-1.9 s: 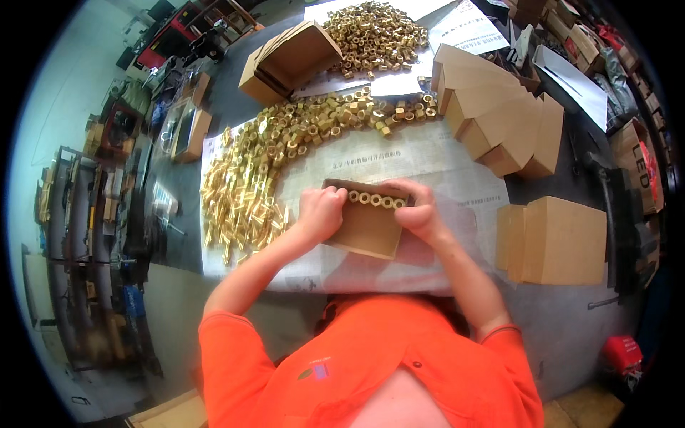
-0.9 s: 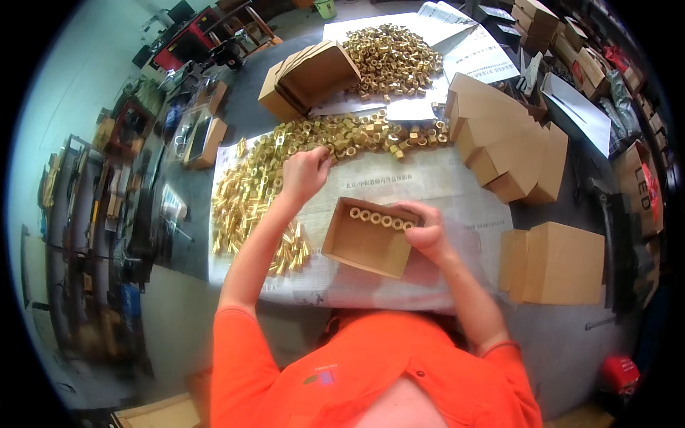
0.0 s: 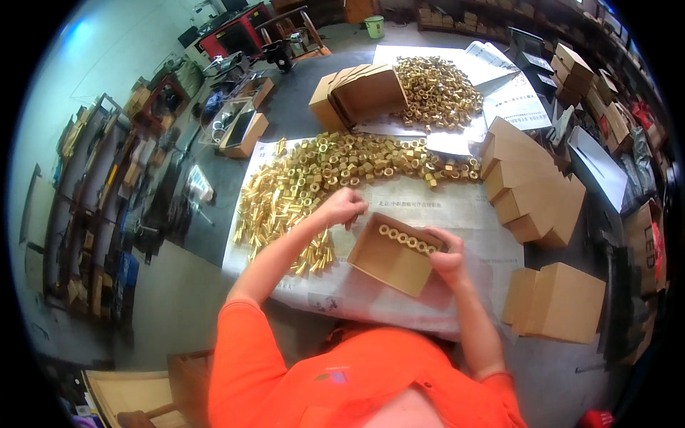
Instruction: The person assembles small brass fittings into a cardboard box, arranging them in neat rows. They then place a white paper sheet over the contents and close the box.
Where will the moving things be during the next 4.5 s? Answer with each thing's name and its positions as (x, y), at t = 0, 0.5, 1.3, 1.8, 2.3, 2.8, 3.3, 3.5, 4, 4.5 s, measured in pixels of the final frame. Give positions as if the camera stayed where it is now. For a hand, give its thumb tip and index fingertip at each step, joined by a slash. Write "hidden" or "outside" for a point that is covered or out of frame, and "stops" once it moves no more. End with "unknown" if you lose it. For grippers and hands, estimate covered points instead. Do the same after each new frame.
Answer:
brass hex nut: hidden (357, 208) (365, 226) (372, 241) stops
brass hex nut: hidden hidden hidden hidden hidden hidden (354, 181) (351, 189) (350, 207) (356, 216)
left hand: (366, 203)/(359, 213) (364, 210)/(356, 206) (359, 230)/(360, 225) (365, 247)/(366, 246) (363, 247)/(363, 248) (367, 221)/(365, 215) (354, 187)/(349, 183) (356, 196)/(350, 192) (349, 206)/(345, 203) (354, 223)/(352, 218)
right hand: (433, 254)/(423, 232) (432, 253)/(422, 232) (420, 303)/(418, 293) (419, 302)/(418, 292) (419, 302)/(417, 292) (423, 300)/(420, 291) (426, 298)/(422, 290) (434, 298)/(429, 286) (452, 291)/(448, 274) (454, 290)/(451, 273)

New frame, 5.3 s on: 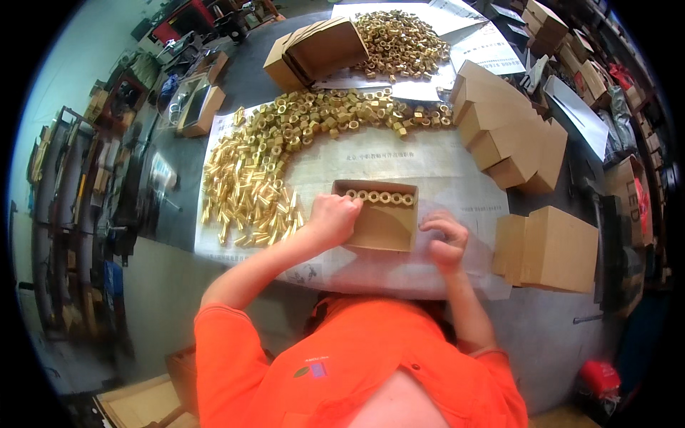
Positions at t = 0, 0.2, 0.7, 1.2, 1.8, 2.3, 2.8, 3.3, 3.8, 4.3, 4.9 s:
brass hex nut: hidden hidden hidden (329, 156) (354, 183) (358, 191) (362, 198) (366, 206) stops
brass hex nut: hidden hidden hidden hidden hidden hidden hidden hidden (319, 158) (316, 160) (338, 176)
left hand: (354, 215)/(352, 210) (344, 173)/(342, 170) (331, 143)/(329, 139) (329, 156)/(322, 155) (353, 191)/(351, 184) (368, 214)/(361, 210) (366, 215)/(358, 211) (320, 152)/(321, 144) (325, 165)/(315, 159) (318, 164)/(315, 160) (377, 214)/(373, 210)

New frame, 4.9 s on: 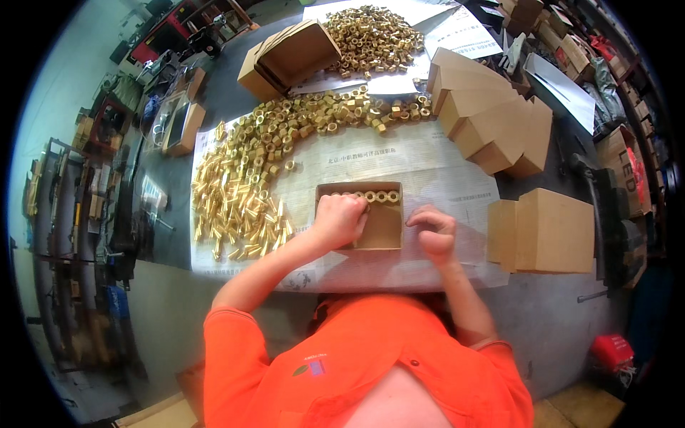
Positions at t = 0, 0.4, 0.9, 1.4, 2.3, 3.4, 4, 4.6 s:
brass hex nut: (321, 180) (338, 190) (362, 204) stops
brass hex nut: (290, 165) (290, 165) (291, 165) (344, 184) hidden (374, 202) stops
left hand: (364, 214)/(359, 210) (365, 211)/(361, 204) (299, 169)/(289, 164) (348, 190)/(344, 187) (368, 212)/(368, 204) (370, 212)/(362, 195) (282, 168)/(272, 162) (285, 183)/(276, 183)

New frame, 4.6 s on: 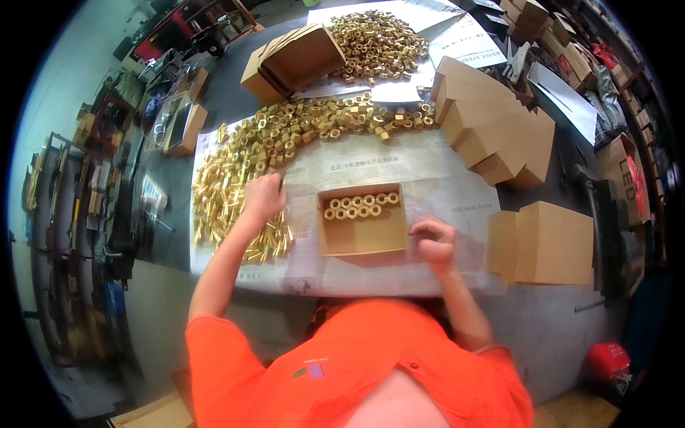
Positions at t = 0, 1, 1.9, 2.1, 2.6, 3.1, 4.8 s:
brass hex nut: hidden hidden (291, 144) (290, 146) (339, 177) (396, 215) (395, 215)
left hand: (286, 188)/(277, 187) (387, 214)/(382, 207) (294, 149)/(286, 145) (292, 152)/(286, 149) (386, 229)/(387, 224) (381, 221)/(386, 210) (322, 155)/(320, 168)

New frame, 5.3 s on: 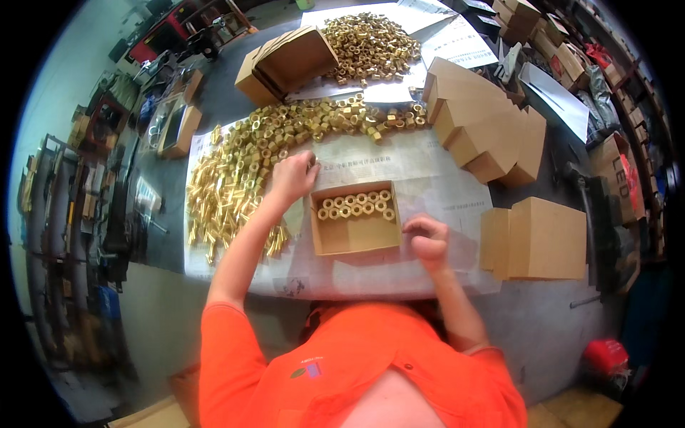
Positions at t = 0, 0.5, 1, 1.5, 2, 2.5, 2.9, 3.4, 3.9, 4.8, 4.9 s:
brass hex nut: (314, 162) (357, 196) (367, 206) (376, 216) stops
brass hex nut: hidden hidden hidden hidden (284, 155) (363, 219) stops
brass hex nut: hidden hidden hidden hidden hidden hidden hidden hidden (266, 172) (305, 178) (304, 178)
left hand: (317, 166)/(311, 162) (352, 203)/(352, 198) (375, 225)/(371, 219) (334, 178)/(328, 175) (287, 159)/(282, 158) (360, 230)/(358, 225) (363, 226)/(356, 225) (267, 176)/(263, 171) (265, 188)/(264, 180) (303, 183)/(299, 178) (300, 183)/(298, 178)

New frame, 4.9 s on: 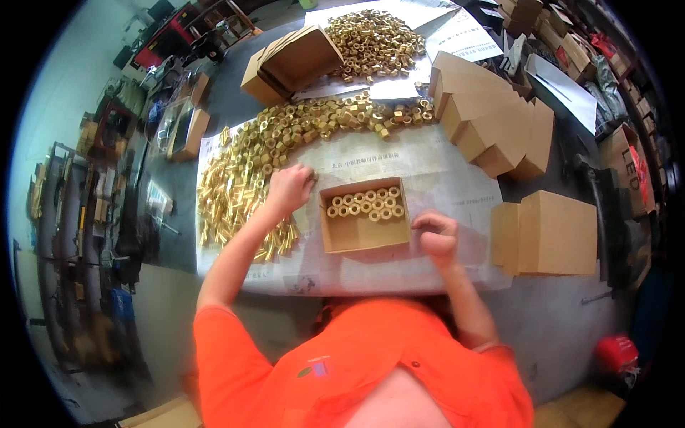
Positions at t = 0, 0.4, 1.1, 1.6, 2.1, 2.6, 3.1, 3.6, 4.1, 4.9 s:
brass hex nut: (314, 177) (361, 219) stops
brass hex nut: hidden hidden hidden (272, 178) (309, 194) (323, 202) (336, 211) (350, 220) stops
brass hex nut: hidden hidden hidden hidden hidden hidden hidden hidden (276, 186) (251, 213)
left hand: (309, 182)/(307, 177) (355, 223)/(353, 219) (363, 227)/(357, 222) (271, 190)/(269, 186) (309, 201)/(309, 196) (341, 228)/(344, 226) (351, 228)/(346, 225) (271, 200)/(268, 203) (276, 194)/(272, 193) (259, 215)/(258, 208)
right hand: (426, 235)/(415, 228) (424, 234)/(414, 227) (426, 235)/(417, 229) (427, 235)/(417, 227) (426, 234)/(417, 228) (425, 234)/(416, 228) (427, 235)/(417, 228) (429, 236)/(418, 227) (428, 235)/(419, 227) (378, 262)/(353, 235)

